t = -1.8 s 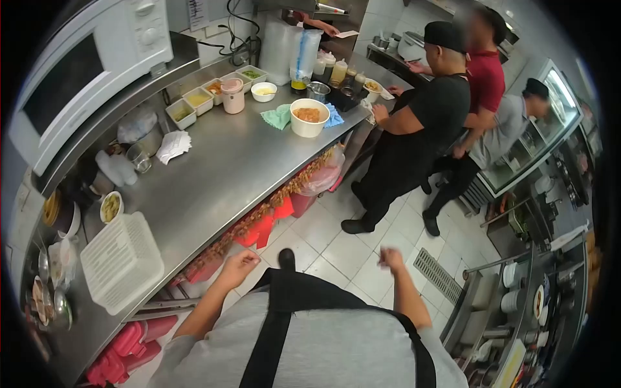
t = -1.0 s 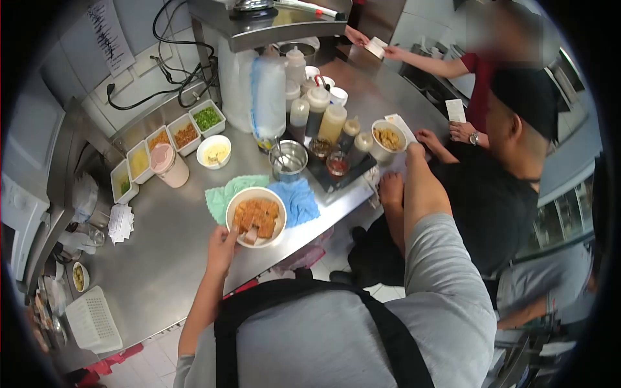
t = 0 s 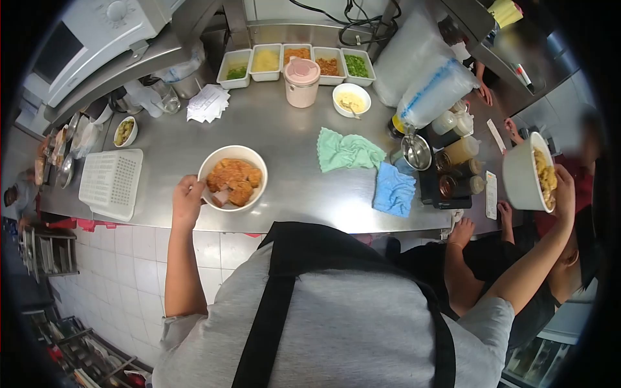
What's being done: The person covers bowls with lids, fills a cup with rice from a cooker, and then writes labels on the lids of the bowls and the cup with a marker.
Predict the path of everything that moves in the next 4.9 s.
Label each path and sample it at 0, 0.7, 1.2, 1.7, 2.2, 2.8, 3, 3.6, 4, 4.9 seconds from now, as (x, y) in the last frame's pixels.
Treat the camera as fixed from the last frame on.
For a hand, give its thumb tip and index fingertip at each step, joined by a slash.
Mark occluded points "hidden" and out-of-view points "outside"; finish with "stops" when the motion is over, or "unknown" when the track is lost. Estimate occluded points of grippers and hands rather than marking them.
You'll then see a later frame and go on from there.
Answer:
white paper bowl of orange-brown meat: (233, 179) (200, 176) stops
white paper bowl of yellow-topped food: (531, 174) (277, 162) stops
left hand: (203, 179)/(204, 189) (128, 186)/(122, 187) unknown
right hand: (551, 173)/(547, 170) (303, 147)/(308, 146) unknown

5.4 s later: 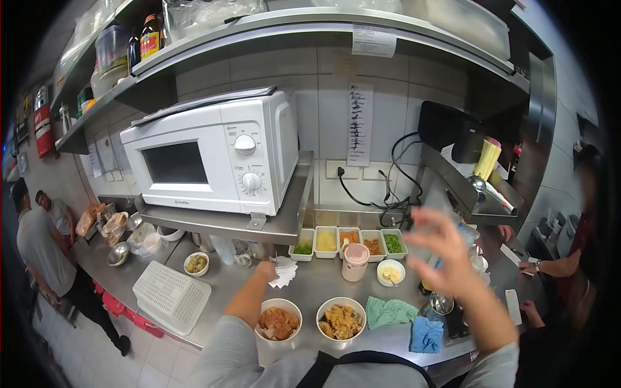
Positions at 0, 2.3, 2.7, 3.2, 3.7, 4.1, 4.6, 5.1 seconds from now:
clear round plastic lid: hidden hidden (416, 2) (356, 299) (380, 343) (409, 355) (411, 352) (397, 355)
clear round plastic lid: hidden hidden (417, 5) (352, 298) (373, 344) (400, 358) (406, 354) (395, 357)

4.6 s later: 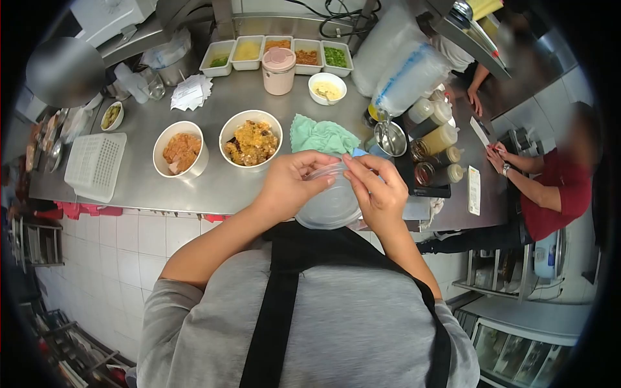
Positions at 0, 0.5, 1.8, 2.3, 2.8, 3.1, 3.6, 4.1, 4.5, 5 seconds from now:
clear round plastic lid: (328, 197) (306, 198) (215, 215) (247, 182) (231, 129) (247, 133) stops
clear round plastic lid: (328, 199) (311, 200) (231, 218) (235, 204) (150, 174) (142, 164) (142, 164) (142, 164) (142, 164) (143, 173)
left hand: (332, 182)/(335, 163) (313, 176)/(316, 177) (218, 208)/(227, 198) (212, 200)/(213, 196) (124, 177)/(125, 177) (134, 142)/(113, 133) (267, 156)/(238, 113) (269, 158)/(245, 111) (134, 168)/(112, 169) (123, 192)/(121, 188)
right hand: (348, 174)/(347, 159) (320, 186)/(323, 177) (230, 210)/(224, 201) (232, 228)/(223, 222) (231, 95)/(230, 89) (245, 103)/(241, 98) (258, 109)/(252, 106) (261, 110)/(258, 100) (236, 99)/(236, 81) (177, 103)/(176, 99)

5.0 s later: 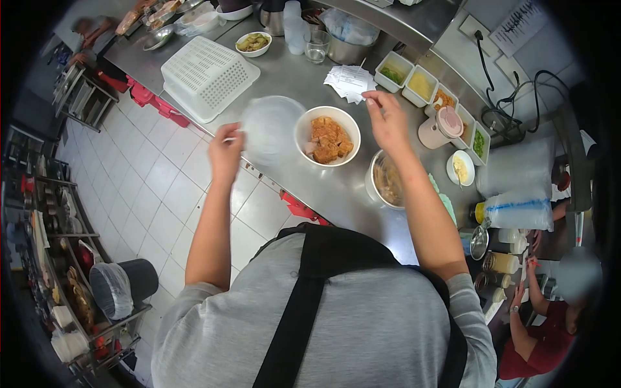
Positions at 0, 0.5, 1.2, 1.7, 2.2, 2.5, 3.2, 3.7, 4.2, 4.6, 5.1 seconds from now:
white paper bowl of orange-brown meat: (327, 138) (327, 138) (327, 138) (327, 172) (399, 204) (390, 198) stops
clear round plastic lid: (273, 130) (329, 136) (324, 135) (325, 170) (402, 205) (396, 199) stops
blue tape dispenser with yellow roll: hidden hidden hidden hidden hidden (522, 289) (502, 265) (502, 269) (503, 271) (505, 269) (501, 274)
strip of clear tape: hidden hidden hidden hidden hidden hidden hidden (503, 277) (497, 322) (473, 316) (493, 330)
left hand: (241, 134)/(239, 127) (338, 146)/(328, 102) (342, 164)/(335, 110) (308, 163)/(336, 151) (399, 213)/(419, 193) (467, 263)/(472, 242) (476, 311)/(486, 303) (499, 303)/(497, 303) (496, 275)/(492, 281) (494, 283)/(491, 284) (523, 317)/(523, 313)
right hand: (367, 102)/(365, 95) (351, 111)/(346, 107) (344, 115)/(349, 103) (392, 200)/(397, 177) (531, 310)/(536, 315) (533, 316)/(535, 317) (485, 279)/(502, 273) (507, 279)/(510, 271) (492, 340)/(504, 330) (462, 333)/(469, 324) (481, 339)/(483, 330)

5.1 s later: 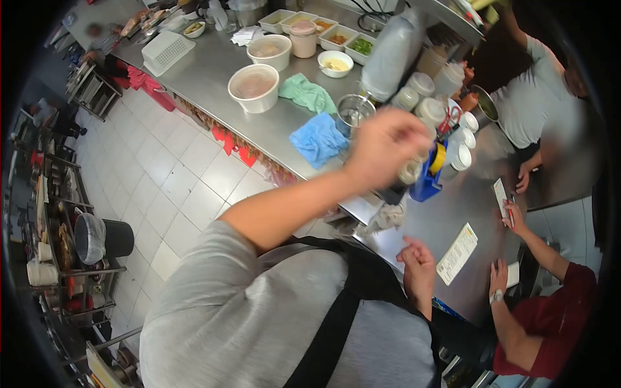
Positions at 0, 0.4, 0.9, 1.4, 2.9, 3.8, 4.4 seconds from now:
white paper bowl of orange-brown meat: (254, 87) (254, 87) (254, 87) (235, 90) (229, 83) stops
clear round plastic lid: (253, 81) (253, 81) (253, 81) (233, 86) (226, 80) stops
strip of clear tape: (398, 209) (243, 81) (235, 88) (233, 86) hidden hidden (225, 79)
strip of clear tape: hidden hidden hidden hidden (435, 235) (429, 178) (270, 36)
left hand: (426, 143)/(422, 135) (209, 76)/(195, 78) (214, 88)/(206, 86) (207, 80)/(213, 78) (434, 185)/(432, 199) (430, 111)/(425, 95) (248, 32)/(238, 27)
right hand: (404, 253)/(405, 237) (290, 80)/(295, 67) (258, 87)/(260, 79) (261, 66)/(267, 67) (437, 276)/(451, 269) (432, 235)/(432, 235) (296, 42)/(304, 36)

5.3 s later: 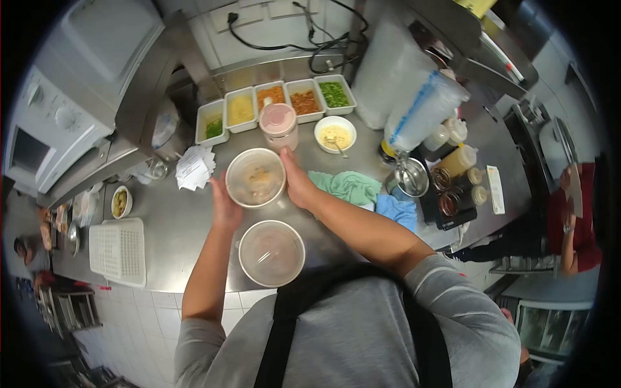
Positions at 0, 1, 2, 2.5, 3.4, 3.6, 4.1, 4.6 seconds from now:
white paper bowl of orange-brown meat: (272, 253) (272, 253) (272, 253) (272, 253) (298, 245) (305, 246) (301, 250) (314, 227)
white paper bowl of yellow-topped food: (256, 178) (255, 179) (255, 179) (255, 179) (255, 179) (255, 179) (260, 182) (244, 234)
clear round plastic lid: (255, 177) (253, 178) (253, 178) (253, 178) (253, 178) (253, 178) (259, 178) (242, 234)
clear round plastic lid: (272, 253) (272, 253) (272, 253) (272, 253) (300, 246) (306, 248) (302, 253) (316, 229)
left hand: (209, 177)/(228, 167) (499, 346)/(498, 339) (511, 358)/(513, 354) (497, 340)/(488, 334) (323, 262)/(308, 231) (322, 266)/(313, 235) (282, 186)/(277, 153) (273, 247)/(256, 210)
right hand: (284, 151)/(283, 149) (331, 259)/(330, 246) (452, 341)/(447, 334) (461, 354)/(452, 349) (379, 284)/(370, 263) (342, 269)/(318, 238) (315, 293)/(284, 269) (313, 276)/(300, 237)

